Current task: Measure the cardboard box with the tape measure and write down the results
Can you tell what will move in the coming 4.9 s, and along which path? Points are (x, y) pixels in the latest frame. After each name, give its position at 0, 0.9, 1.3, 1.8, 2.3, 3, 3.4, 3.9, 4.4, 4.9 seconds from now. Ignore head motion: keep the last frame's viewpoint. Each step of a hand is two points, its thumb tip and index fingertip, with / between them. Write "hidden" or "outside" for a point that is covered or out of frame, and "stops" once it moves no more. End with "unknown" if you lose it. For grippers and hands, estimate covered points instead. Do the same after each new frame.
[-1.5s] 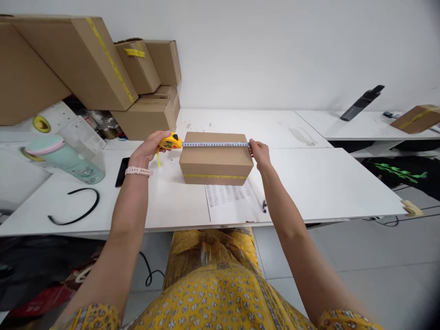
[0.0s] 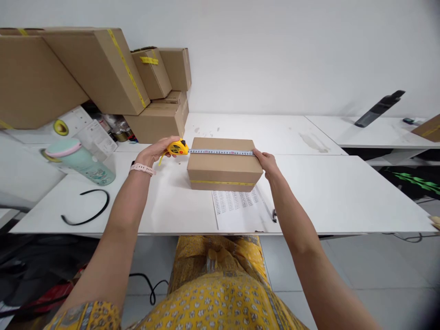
cardboard box with yellow tape: (224, 163) (224, 163) (224, 163) (224, 163) (233, 166) (234, 159) (234, 158) (233, 159) (229, 170) (220, 168)
yellow tape measure: (178, 148) (236, 191) (241, 196) (223, 198) (187, 175) (241, 214) (246, 220) (245, 221) (235, 233) (236, 233)
left hand: (181, 139)/(182, 146) (242, 181)/(244, 186) (246, 187)/(246, 190) (230, 195)/(224, 186) (193, 172)/(188, 164) (251, 217)/(242, 204) (255, 229)/(246, 212) (252, 232)/(244, 211) (241, 247)/(237, 220) (241, 249)/(238, 223)
right hand: (252, 149)/(257, 158) (233, 134)/(235, 140) (233, 136)/(237, 141) (253, 120)/(246, 130) (261, 151)/(260, 150) (258, 139)/(248, 127) (256, 140)/(243, 135) (256, 140)/(243, 135) (242, 155)/(244, 145) (236, 182)/(238, 172)

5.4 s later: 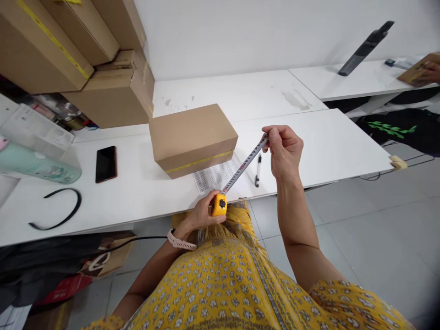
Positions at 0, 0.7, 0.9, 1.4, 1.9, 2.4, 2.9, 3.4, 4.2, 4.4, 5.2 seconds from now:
yellow tape measure: (219, 205) (180, 148) (175, 134) stops
pen with black cap: (258, 171) (258, 171) (265, 163) (272, 158) (255, 174) (254, 169) (253, 170) (256, 169) stops
left hand: (225, 218)/(223, 195) (196, 163)/(172, 131) (186, 142)/(172, 121) (249, 205)/(248, 184) (236, 212)/(243, 192) (234, 198)/(243, 191) stops
right hand: (276, 127)/(262, 129) (262, 163)/(269, 162) (263, 166)/(262, 161) (263, 166)/(267, 163) (240, 177)/(241, 178) (240, 175)/(246, 180) (240, 176)/(245, 180) (241, 175)/(247, 180) stops

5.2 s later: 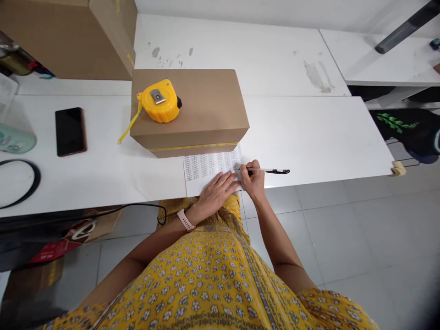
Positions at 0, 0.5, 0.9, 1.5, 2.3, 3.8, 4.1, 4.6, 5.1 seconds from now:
yellow tape measure: (161, 102) (161, 102) (161, 102) (161, 102) (161, 102) (202, 150) (148, 123) (111, 99) (107, 99)
pen with black cap: (265, 171) (265, 170) (265, 170) (268, 170) (266, 171) (243, 177) stops
left hand: (228, 190)/(238, 182) (227, 190)/(238, 183) (227, 190)/(238, 182) (226, 190)/(238, 183) (227, 190)/(238, 183) (209, 157)/(199, 120) (137, 121)/(133, 94) (86, 78)/(98, 88) (82, 78)/(98, 93)
right hand: (242, 165)/(245, 171) (242, 165)/(246, 171) (242, 165)/(246, 171) (243, 164)/(247, 171) (243, 164)/(247, 171) (237, 144)/(214, 149) (239, 108)/(239, 130) (236, 91)/(239, 100) (231, 93)/(232, 105)

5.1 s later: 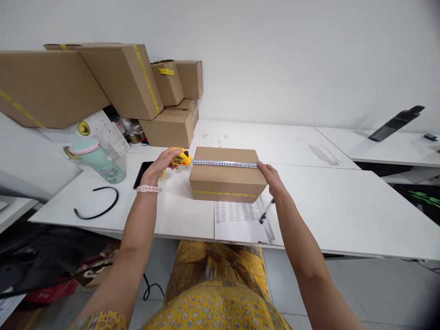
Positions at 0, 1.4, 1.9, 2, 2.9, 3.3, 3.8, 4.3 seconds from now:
cardboard box with yellow tape: (227, 173) (227, 173) (227, 173) (228, 173) (232, 167) (232, 168) (232, 161) (231, 157)
yellow tape measure: (181, 158) (238, 211) (190, 200) (191, 196) (237, 225) (240, 230) (230, 223) (224, 218)
left hand: (183, 150)/(183, 155) (247, 202)/(245, 203) (202, 198)/(190, 191) (200, 193)/(191, 188) (250, 232)/(242, 215) (251, 242)/(243, 221) (240, 236)/(234, 211) (234, 225)/(227, 207)
right hand: (258, 161)/(258, 168) (230, 146)/(237, 153) (278, 162)/(267, 163) (267, 173)/(261, 168) (259, 148)/(252, 141) (256, 152)/(245, 143) (258, 143)/(253, 132) (250, 161)/(246, 154)

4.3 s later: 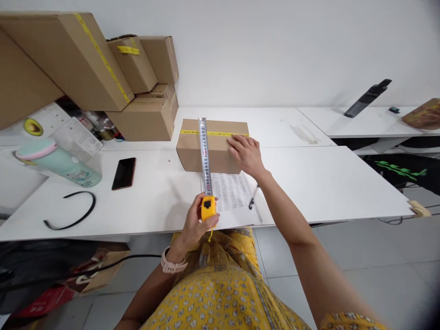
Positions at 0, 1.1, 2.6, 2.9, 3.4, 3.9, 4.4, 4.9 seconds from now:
cardboard box with yellow tape: (213, 146) (230, 150) stops
yellow tape measure: (208, 209) (221, 221) (225, 144) stops
pen with black cap: (253, 197) (253, 197) (253, 197) (270, 194) (224, 191) (245, 227) (305, 267) (252, 220)
left hand: (218, 215)/(211, 198) (225, 245)/(219, 196) (228, 216)/(220, 193) (226, 226)/(214, 198) (226, 224)/(216, 200) (225, 224)/(217, 200) (215, 227)/(212, 220) (213, 227)/(213, 216)
right hand: (231, 148)/(227, 142) (258, 208)/(249, 219) (259, 190)/(265, 187) (264, 195)/(259, 190) (262, 195)/(267, 195) (272, 195)/(271, 188) (274, 200)/(269, 195) (257, 218)/(254, 212)

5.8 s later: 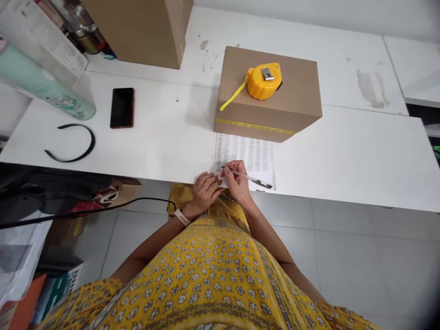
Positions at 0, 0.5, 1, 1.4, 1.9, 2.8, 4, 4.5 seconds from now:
right hand: (225, 168)/(227, 168) (222, 170)/(226, 172) (221, 172)/(226, 177) stops

